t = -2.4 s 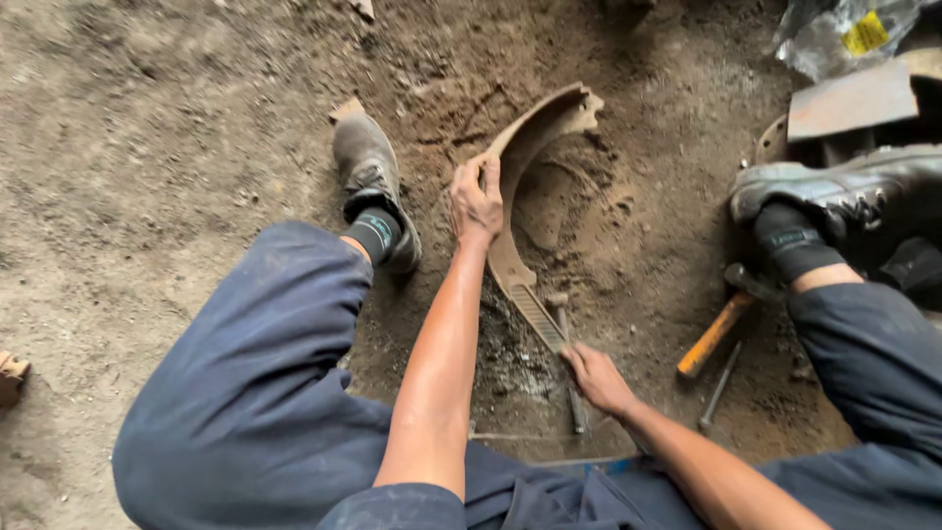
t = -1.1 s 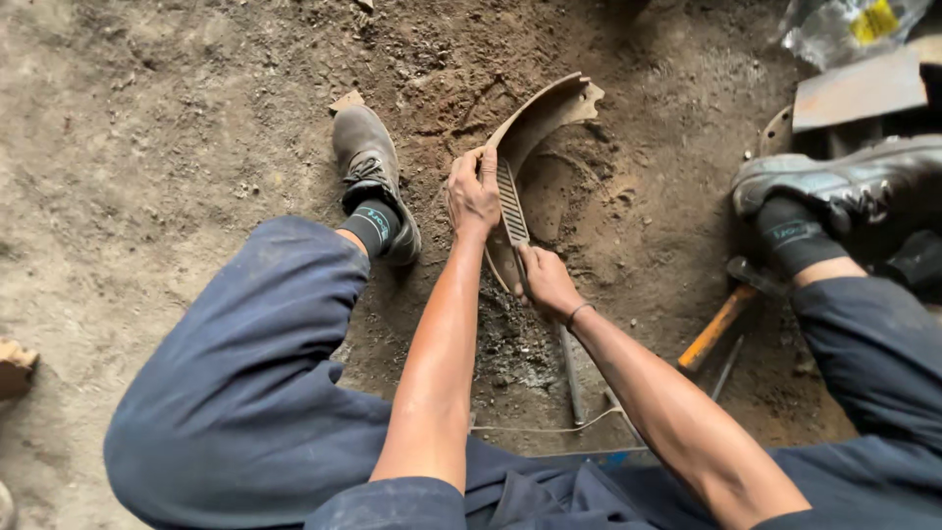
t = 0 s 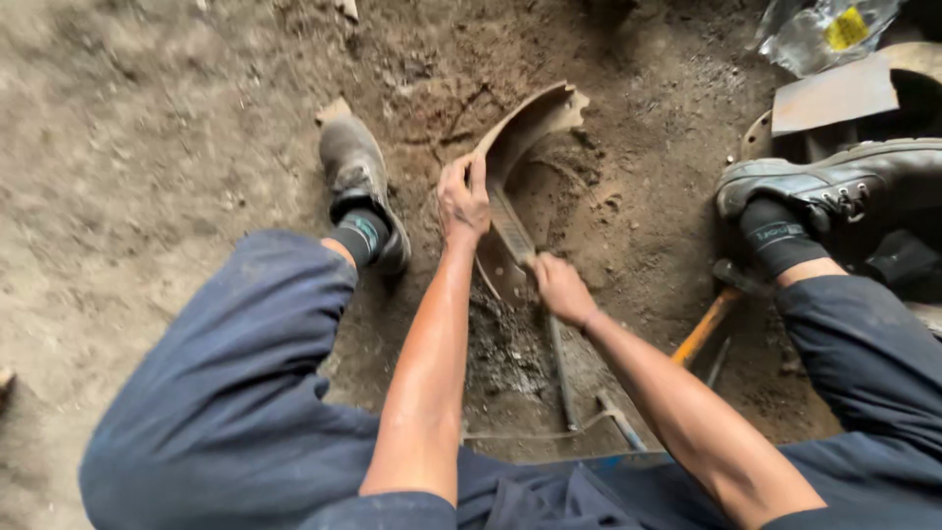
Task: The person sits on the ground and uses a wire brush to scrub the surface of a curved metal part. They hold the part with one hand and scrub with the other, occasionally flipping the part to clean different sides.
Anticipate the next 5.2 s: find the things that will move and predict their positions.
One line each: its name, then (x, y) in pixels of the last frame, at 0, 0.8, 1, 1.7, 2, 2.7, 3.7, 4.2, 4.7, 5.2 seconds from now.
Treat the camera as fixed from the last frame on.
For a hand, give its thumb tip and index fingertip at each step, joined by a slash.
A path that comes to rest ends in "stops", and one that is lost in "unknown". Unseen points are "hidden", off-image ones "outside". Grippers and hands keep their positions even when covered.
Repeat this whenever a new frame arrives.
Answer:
wire brush: (514, 233) (524, 278) (507, 248) (508, 273) (507, 232) (510, 266) (513, 225) (509, 212) (517, 204) (520, 195)
right hand: (537, 262)/(537, 275) (548, 299)/(545, 299) (527, 275)/(526, 278) (528, 292)/(526, 296) (517, 253)/(517, 275) (531, 289)/(526, 286) (532, 256)/(530, 267) (519, 243)/(517, 268) (530, 238)/(526, 264) (528, 224)/(521, 251)

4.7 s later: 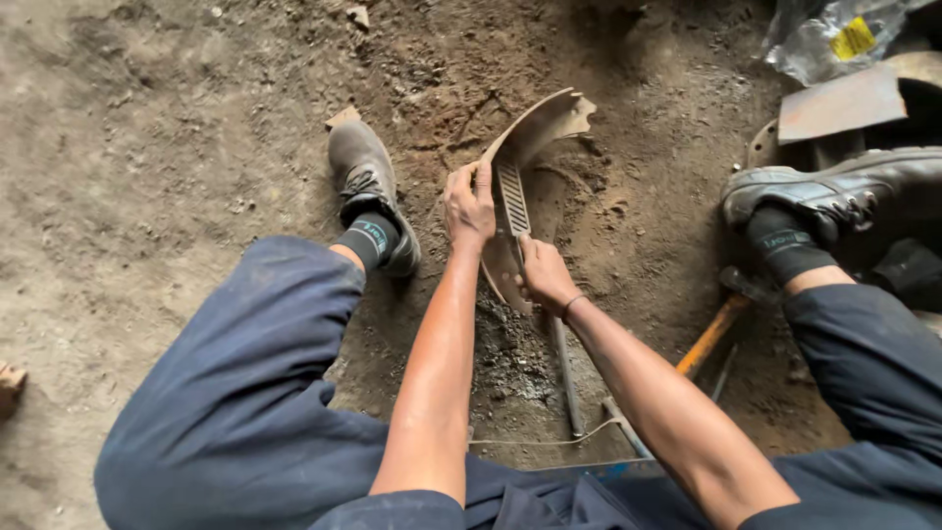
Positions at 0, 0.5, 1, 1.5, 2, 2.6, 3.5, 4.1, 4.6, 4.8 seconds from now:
curved rusty metal brake shoe: (502, 159) (497, 169) (498, 176) (495, 176) (499, 172) (495, 172) (498, 176) stops
wire brush: (515, 211) (518, 202) (522, 206) (521, 210) (513, 233) (510, 229) (525, 284) (532, 313) (532, 299) (519, 275)
right hand: (528, 245)/(524, 270) (525, 231)/(518, 258) (532, 234)/(524, 256) (534, 240)/(530, 264) (531, 259)/(529, 277) (524, 263)/(522, 283) (552, 309)/(558, 312) (543, 342)/(544, 334) (550, 327)/(554, 329) (534, 299)/(536, 297)

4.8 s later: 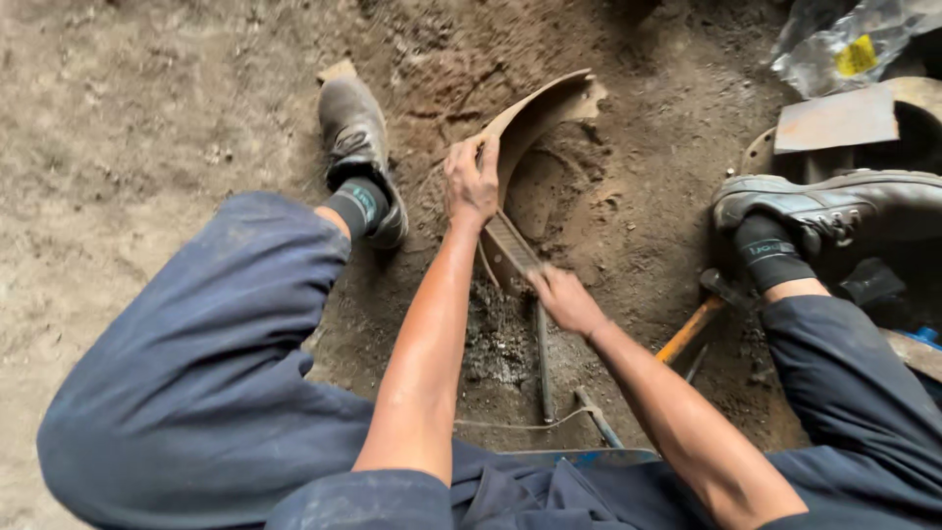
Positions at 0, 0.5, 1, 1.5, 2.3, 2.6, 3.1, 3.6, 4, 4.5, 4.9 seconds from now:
wire brush: (518, 252) (515, 240) (520, 215) (525, 197) (522, 242) (532, 192) (550, 174) (559, 173) (595, 140) (563, 154) (596, 138)
right hand: (532, 278)/(533, 276) (526, 263)/(526, 276) (526, 241)/(527, 250) (530, 239)/(528, 230) (534, 268)/(540, 273) (538, 227)/(544, 228) (555, 196)/(552, 216) (565, 203)/(560, 192) (588, 179)/(580, 200) (563, 189)/(560, 208) (587, 173)/(583, 200)

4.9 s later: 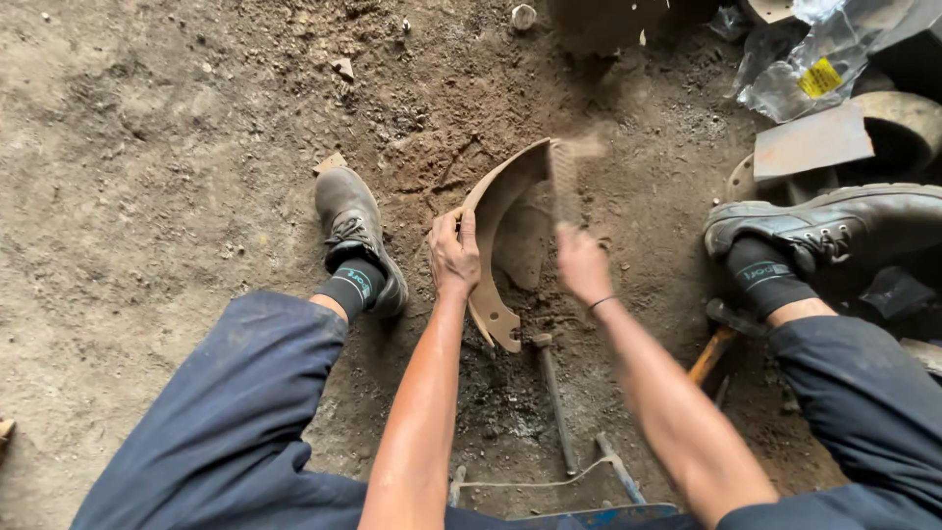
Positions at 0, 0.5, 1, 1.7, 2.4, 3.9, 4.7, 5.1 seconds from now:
wire brush: (565, 191) (537, 206) (552, 193) (510, 242) (567, 187) (530, 200) (526, 206) (532, 201)
right hand: (561, 225)/(563, 250) (538, 237)/(540, 248) (558, 226)/(561, 230) (524, 267)/(522, 269) (585, 217)/(587, 227) (521, 227)/(504, 251) (522, 224)/(504, 244) (523, 217)/(508, 235)

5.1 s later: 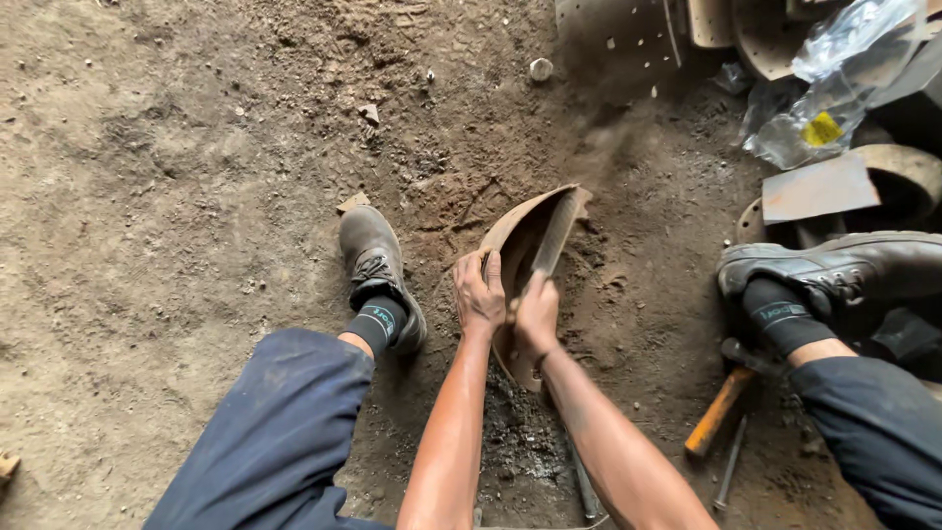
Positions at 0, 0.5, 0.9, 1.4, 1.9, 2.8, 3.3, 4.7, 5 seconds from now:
wire brush: (553, 241) (566, 238) (565, 240) (561, 245) (566, 234) (555, 233) (566, 221) (554, 237) (541, 249)
right hand: (546, 257)/(530, 274) (556, 264)/(540, 285) (562, 261)/(546, 282) (555, 275)/(539, 293) (559, 257)/(544, 283) (548, 246)/(530, 272) (556, 241)/(535, 263) (551, 263)/(537, 286) (540, 270)/(527, 295)

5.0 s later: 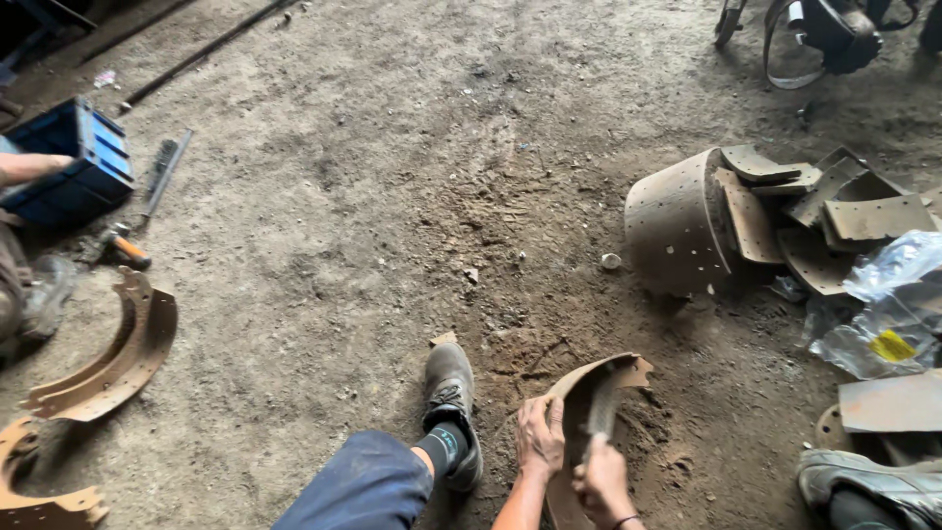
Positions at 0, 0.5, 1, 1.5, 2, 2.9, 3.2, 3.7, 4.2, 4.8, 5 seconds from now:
wire brush: (602, 411) (595, 412) (601, 410) (602, 416) (637, 390) (659, 397) (587, 422) (629, 399) (614, 410) (613, 422) (605, 425)
right hand: (600, 432)/(584, 458) (588, 430)/(588, 448) (592, 439)/(615, 410) (628, 465)/(606, 416) (683, 431)/(653, 397) (664, 444)/(661, 417) (619, 466)/(605, 426) (637, 449)/(631, 414) (612, 458)/(612, 418) (648, 466)/(629, 420) (609, 472)/(608, 430)

